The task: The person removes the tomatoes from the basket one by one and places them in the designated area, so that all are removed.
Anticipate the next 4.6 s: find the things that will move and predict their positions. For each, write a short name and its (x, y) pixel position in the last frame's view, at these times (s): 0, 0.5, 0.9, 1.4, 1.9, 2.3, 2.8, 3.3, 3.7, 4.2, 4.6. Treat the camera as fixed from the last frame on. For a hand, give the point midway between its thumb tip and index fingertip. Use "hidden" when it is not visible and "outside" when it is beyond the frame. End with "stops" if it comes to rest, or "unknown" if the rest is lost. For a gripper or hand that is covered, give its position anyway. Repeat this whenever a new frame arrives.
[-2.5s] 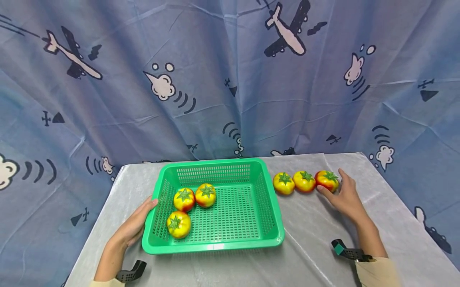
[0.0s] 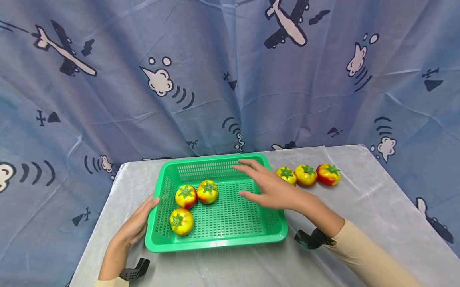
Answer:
yellow-red tomato: (181, 222) (181, 222) (181, 222) (181, 222) (181, 222) (183, 225) (183, 225) (187, 218) (192, 211) (200, 212) (212, 209)
right hand: (244, 179) (224, 191) (210, 200) (194, 213) (189, 222) (187, 224) (188, 226) (192, 219) (197, 212) (206, 214) (219, 209)

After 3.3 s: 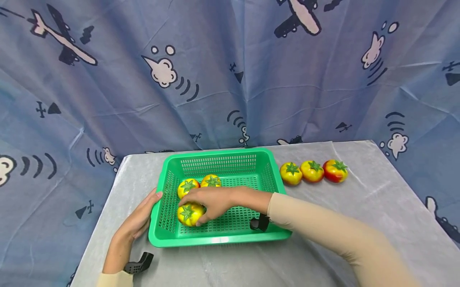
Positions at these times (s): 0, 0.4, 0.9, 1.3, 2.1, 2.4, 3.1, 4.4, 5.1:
yellow-red tomato: (190, 214) (195, 207) (205, 208) (217, 206) (255, 196) (267, 194) (292, 189) (302, 197) (301, 197)
right hand: (196, 215) (201, 209) (210, 211) (223, 207) (261, 196) (274, 193) (300, 189) (308, 196) (307, 195)

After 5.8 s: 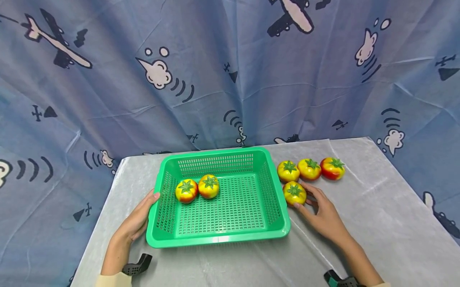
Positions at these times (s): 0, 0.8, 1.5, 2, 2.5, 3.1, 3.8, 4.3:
right hand: (304, 193) (308, 192) (308, 186) (299, 180) (281, 171) (252, 170) (233, 175) (224, 174)

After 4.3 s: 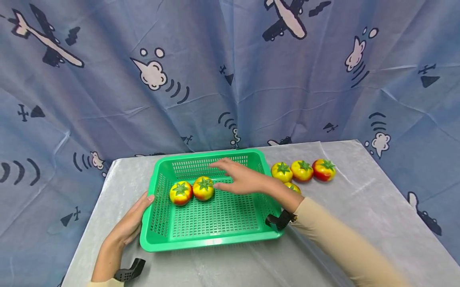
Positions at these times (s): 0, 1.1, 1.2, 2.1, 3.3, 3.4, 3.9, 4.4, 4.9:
yellow-red tomato: (203, 188) (203, 189) (203, 189) (203, 193) (212, 188) (215, 187) (229, 185) (244, 187) (264, 185)
right hand: (219, 176) (208, 185) (208, 186) (207, 191) (218, 186) (221, 185) (236, 184) (250, 187) (272, 184)

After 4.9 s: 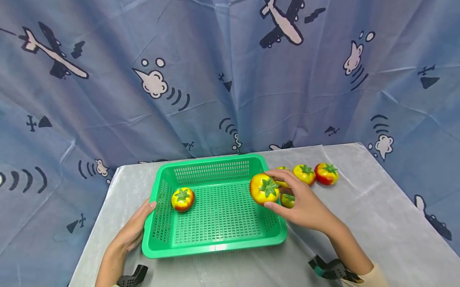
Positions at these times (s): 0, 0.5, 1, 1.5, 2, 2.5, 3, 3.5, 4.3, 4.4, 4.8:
yellow-red tomato: (264, 189) (285, 189) (302, 185) (314, 187) (317, 192) stops
right hand: (272, 188) (292, 187) (308, 183) (320, 184) (324, 189) (324, 192) (322, 193) (322, 192) (323, 189) (322, 188) (303, 184)

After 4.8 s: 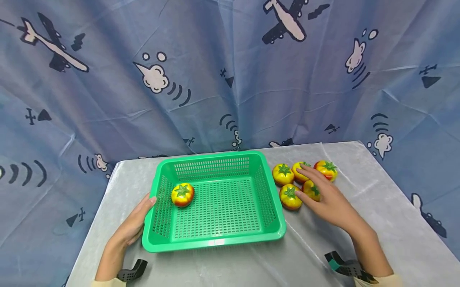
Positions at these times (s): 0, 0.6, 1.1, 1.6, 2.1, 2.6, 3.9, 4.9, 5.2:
right hand: (302, 182) (279, 174) (260, 171) (242, 169) (219, 170) (208, 176) (189, 188) (186, 193) (186, 196)

